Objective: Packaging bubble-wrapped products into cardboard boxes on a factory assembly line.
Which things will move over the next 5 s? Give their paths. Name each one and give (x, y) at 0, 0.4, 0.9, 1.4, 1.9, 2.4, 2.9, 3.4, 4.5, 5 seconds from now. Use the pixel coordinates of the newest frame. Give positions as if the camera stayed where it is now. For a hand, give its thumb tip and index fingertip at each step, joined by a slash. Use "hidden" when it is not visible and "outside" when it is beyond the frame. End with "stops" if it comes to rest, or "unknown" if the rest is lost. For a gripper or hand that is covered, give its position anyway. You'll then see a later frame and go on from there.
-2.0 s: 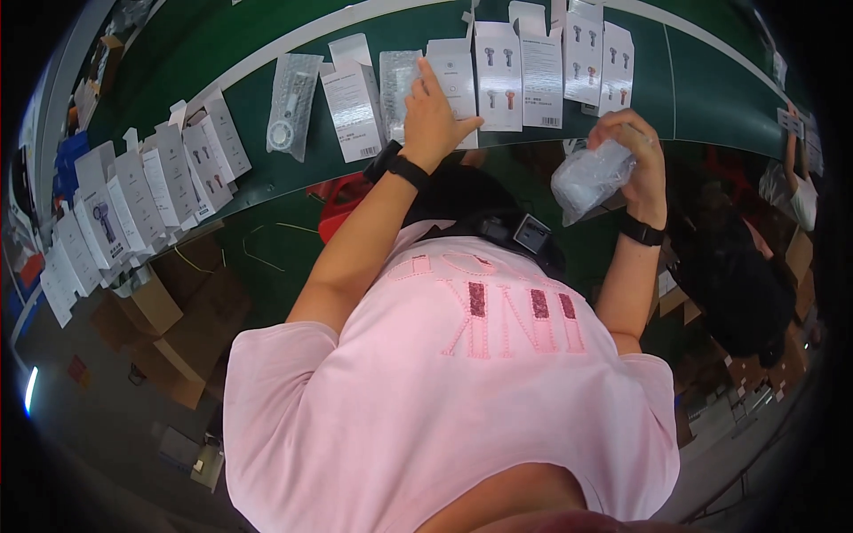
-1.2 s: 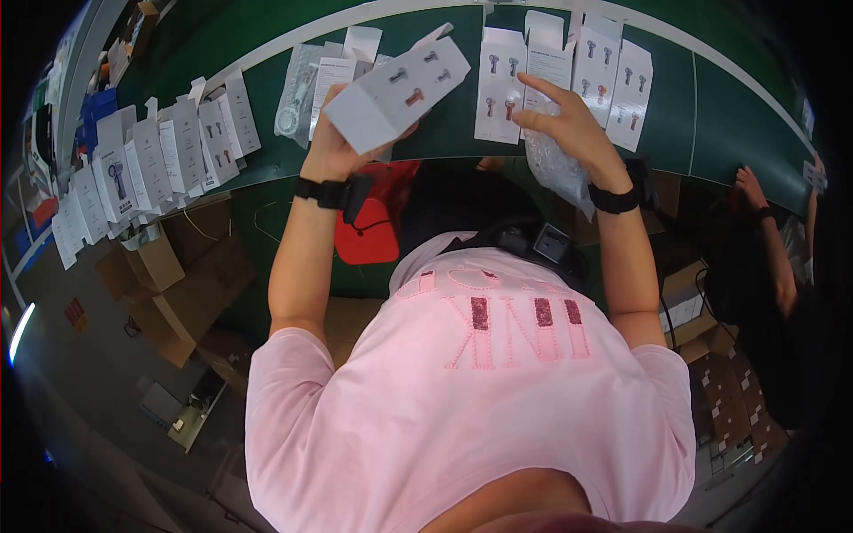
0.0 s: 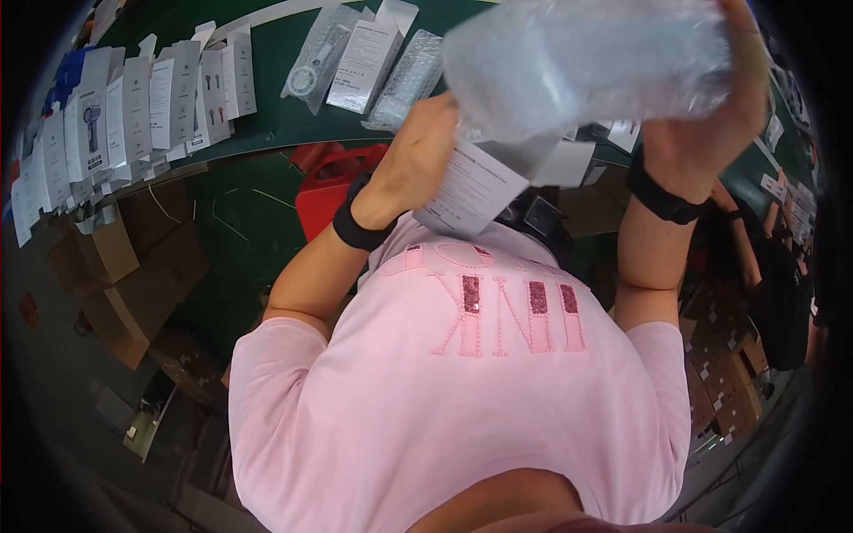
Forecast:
bubble-wrapped handheld fan: (580, 67) (491, 92) (387, 134) (347, 74) (363, 69) (384, 61) (413, 53) hidden hidden hidden
white product box: (473, 184) (451, 178) (379, 155) (345, 128) (415, 161) (393, 172) (401, 129) (469, 151) (681, 119) (677, 130)
small clear bag with cable: hidden (474, 42) (474, 42) outside (410, 42) (423, 112) hidden hidden hidden hidden
empty bubble-wrap pouch: hidden hidden hidden hidden hidden hidden hidden hidden (507, 44) (655, 138)
left hand: (472, 122)/(496, 103) (426, 108)/(455, 75) (341, 131)/(357, 98) (288, 92)/(319, 73) (358, 60)/(436, 61) (339, 78)/(423, 53) (379, 111)/(366, 17) (470, 126)/(467, 33) (436, 77)/(435, 34) (603, 149)/(629, 122)
right hand: (731, 39)/outside outside (434, 86)/(413, 68) outside (412, 17)/outside (404, 104)/(390, 91) (551, 2)/outside (540, 96)/(509, 57) (709, 148)/(701, 139) (644, 130)/(643, 98)

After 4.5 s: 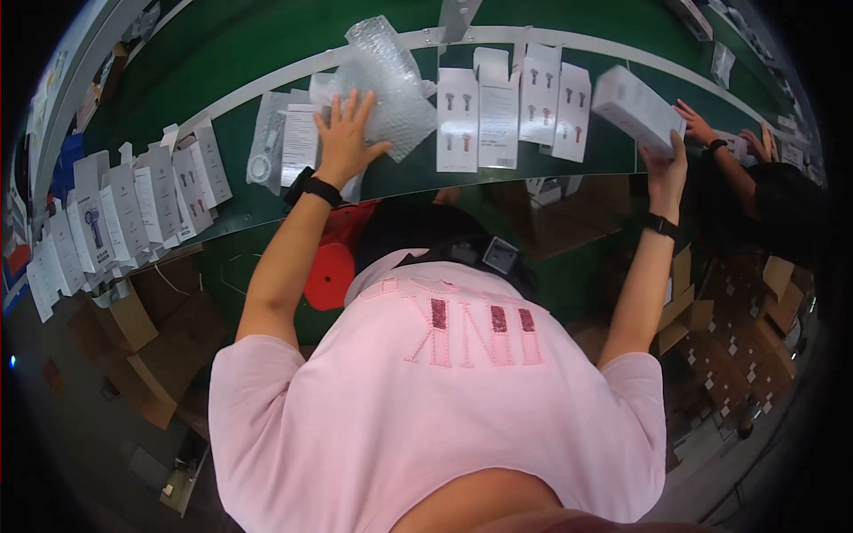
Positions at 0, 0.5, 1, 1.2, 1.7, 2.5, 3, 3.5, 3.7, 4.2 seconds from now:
white product box: (640, 111) (632, 127) (632, 127) (632, 127) (632, 127) (632, 127) (632, 127) (632, 127) (632, 127) hidden
bubble-wrapped handheld fan: (360, 137) (360, 137) (360, 137) (360, 137) (360, 137) (335, 168) (440, 242) (574, 195) (546, 194) (547, 198)
white product box: (457, 120) (457, 120) (457, 120) (457, 120) (466, 118) (455, 126) (455, 126) (455, 126) (462, 116) (390, 134)
empty bubble-wrap pouch: (393, 112) (571, 155) (700, 120) (716, 80) stops
left hand: (382, 135)/(371, 95) (543, 172)/(562, 139) (396, 147)/(360, 113) (383, 143)/(344, 111) (476, 150)/(430, 113) (346, 203)/(318, 138) (440, 245)/(460, 210) (456, 150)/(414, 95) (479, 146)/(442, 91) (394, 92)/(403, 98)
right hand: (672, 134)/(665, 126) (585, 140)/(582, 105) (700, 111)/(715, 112) (548, 93)/(562, 61) (470, 73)/(473, 60) (336, 221)/(283, 210) (494, 214)/(421, 154) (633, 135)/(612, 108) (594, 123)/(571, 101) (594, 138)/(576, 119)

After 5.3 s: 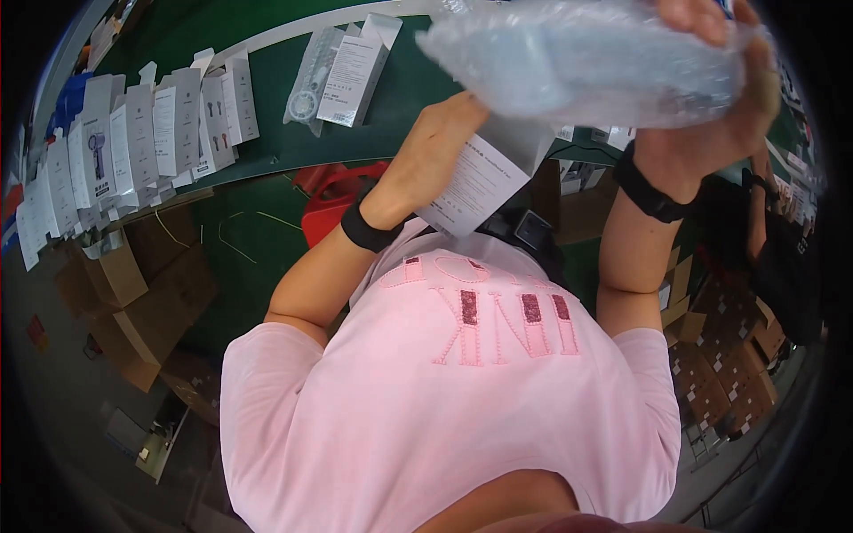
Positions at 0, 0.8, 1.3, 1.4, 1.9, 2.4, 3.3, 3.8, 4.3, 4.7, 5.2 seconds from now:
bubble-wrapped handheld fan: (580, 60) (441, 162) (389, 77) (440, 71) (460, 88) (485, 111) hidden hidden hidden hidden hidden
white product box: (477, 180) (427, 182) (370, 137) (402, 142) (445, 190) (413, 181) (557, 159) (656, 126) (694, 100) stops
small clear bag with cable: hidden (498, 77) (521, 78) (569, 13) (493, 108) hidden hidden hidden hidden hidden hidden
bubble-wrapped handheld fan: (462, 23) (462, 23) (462, 23) (462, 23) (462, 23) (462, 23) (462, 23) (462, 23) (462, 23) (462, 23) outside
white product box: (559, 95) (559, 95) (559, 95) (559, 95) (559, 95) (559, 95) (559, 95) (559, 95) (530, 100) (485, 130) (459, 100)
left hand: (482, 110)/(491, 97) (395, 138)/(403, 108) (336, 85)/(353, 73) (391, 65)/(416, 57) (477, 67)/(520, 80) (469, 169)/(448, 60) (538, 175)/(548, 112) (583, 103)/(522, 37) (533, 71)/(537, 84) (502, 110)/(485, 92) (452, 46)/(380, 11)

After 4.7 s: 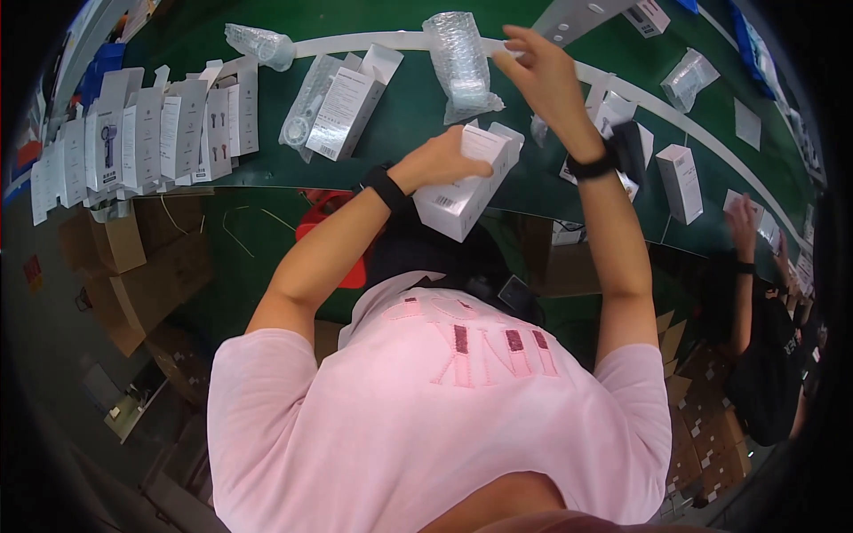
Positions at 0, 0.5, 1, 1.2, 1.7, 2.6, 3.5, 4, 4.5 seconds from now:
bubble-wrapped handheld fan: (461, 64) (414, 39) (337, 113) (461, 163) (600, 176) (389, 156) hidden hidden hidden
white product box: (465, 184) (431, 157) (440, 163) (442, 164) (448, 167) (375, 200) (345, 221) (336, 253) (336, 236)
small clear bag with cable: (538, 129) (538, 129) (538, 129) (538, 129) (538, 129) (503, 127) (319, 140) hidden hidden
left hand: (488, 165)/(478, 141) (432, 98)/(371, 52) (336, 159)/(389, 131) (435, 232)/(437, 173) (470, 113)/(469, 115) (353, 135)/(374, 124) (352, 106)/(403, 115) (352, 158)/(409, 133) (354, 194)/(388, 160)
right hand: (497, 56)/(511, 29) (409, 46)/outside (348, 147)/(277, 93) (445, 153)/(521, 79) (668, 170)/(662, 153) (506, 103)/(524, 92) (373, 161)/(374, 140) (304, 238)/(361, 238) (406, 181)/(431, 129)

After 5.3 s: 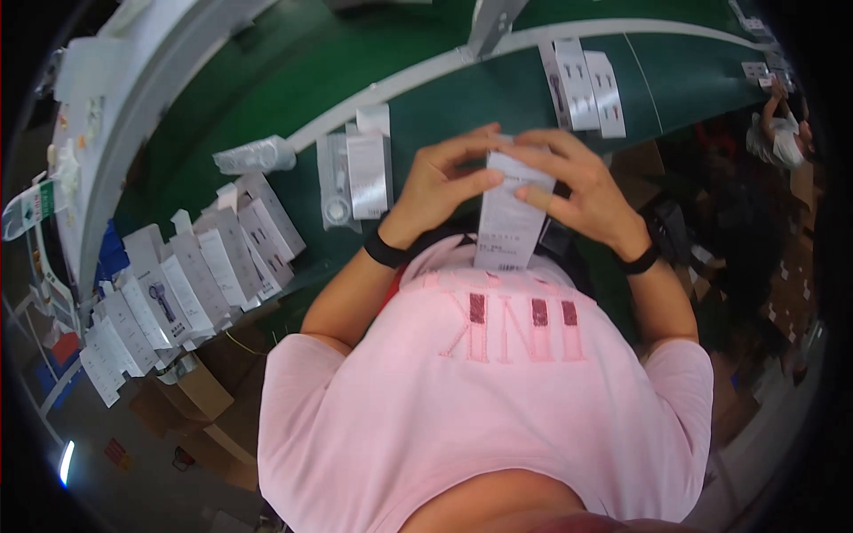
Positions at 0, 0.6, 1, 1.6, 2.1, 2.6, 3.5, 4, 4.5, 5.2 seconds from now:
white product box: (514, 208) (676, 68) (645, 74) (662, 80) stops
empty bubble-wrap pouch: outside outside outside outside outside outside outside outside (669, 43) (669, 43)
white product box: hidden outside (425, 22) (536, 95) stops
bubble-wrapped handheld fan: hidden outside outside (462, 5) (654, 36) (650, 54) (343, 6) outside hidden hidden
bubble-wrapped handheld fan: (256, 157) (256, 157) (256, 157) (256, 157) (256, 157) (256, 157) (256, 157) (256, 157) (256, 157) (258, 139)
left hand: (496, 180)/(503, 143) outside/(347, 14) (355, 2)/(354, 1) (532, 118)/(491, 78) (643, 77)/(612, 48) (629, 108)/(609, 78) (322, 6)/(333, 6) outside (410, 42)/(381, 13) (283, 145)/(274, 140)
right hand: (529, 195)/(512, 154) (693, 68)/(685, 63) (660, 54)/(685, 60) (473, 15)/(473, 3) (664, 55)/(678, 14) (671, 79)/(682, 49) outside (672, 24)/(670, 19) (704, 77)/(712, 91) (579, 129)/(574, 73)

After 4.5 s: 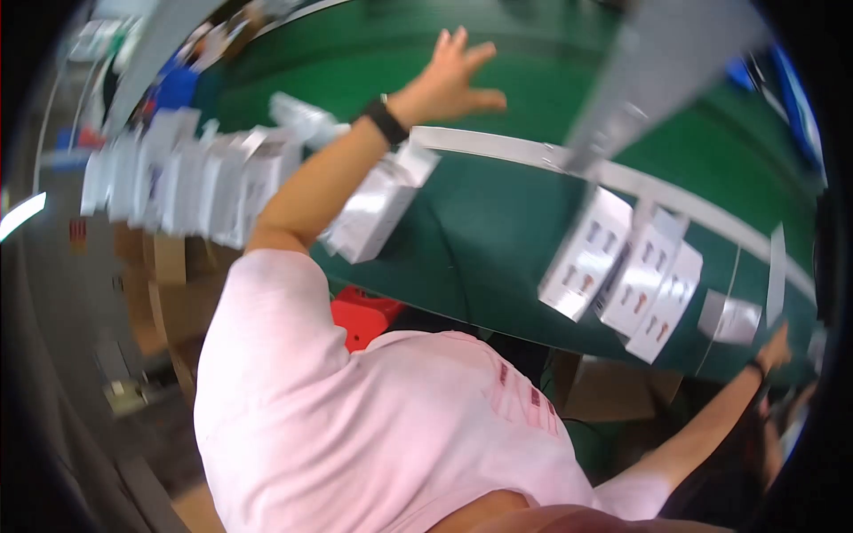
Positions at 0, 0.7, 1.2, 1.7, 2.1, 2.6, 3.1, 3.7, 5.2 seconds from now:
white product box: (585, 253) (585, 253) (585, 253) (585, 253) (585, 253) (558, 253) (452, 228) (493, 404) (319, 332)
bubble-wrapped handheld fan: (304, 120) (289, 113) (161, 324) (167, 355) (408, 444) (618, 417) (609, 412) (716, 418) hidden
small clear bag with cable: hidden hidden hidden hidden hidden hidden (515, 223) (515, 223) (282, 272)
left hand: (499, 100)/(490, 51) (316, 130)/(320, 119) (227, 335)/(312, 300) (242, 312)/(266, 380) (386, 406)/(450, 377) (590, 243)/(563, 185) (472, 185)/(483, 213) (548, 349)/(563, 328) (282, 228)/(370, 216)
right hand: (783, 324)/(780, 344) (554, 349)/(616, 267) (193, 344)/(155, 329) (219, 405)/(179, 391) (442, 464)/(564, 339) (678, 381)/(678, 365) (653, 364)/(648, 338) unknown

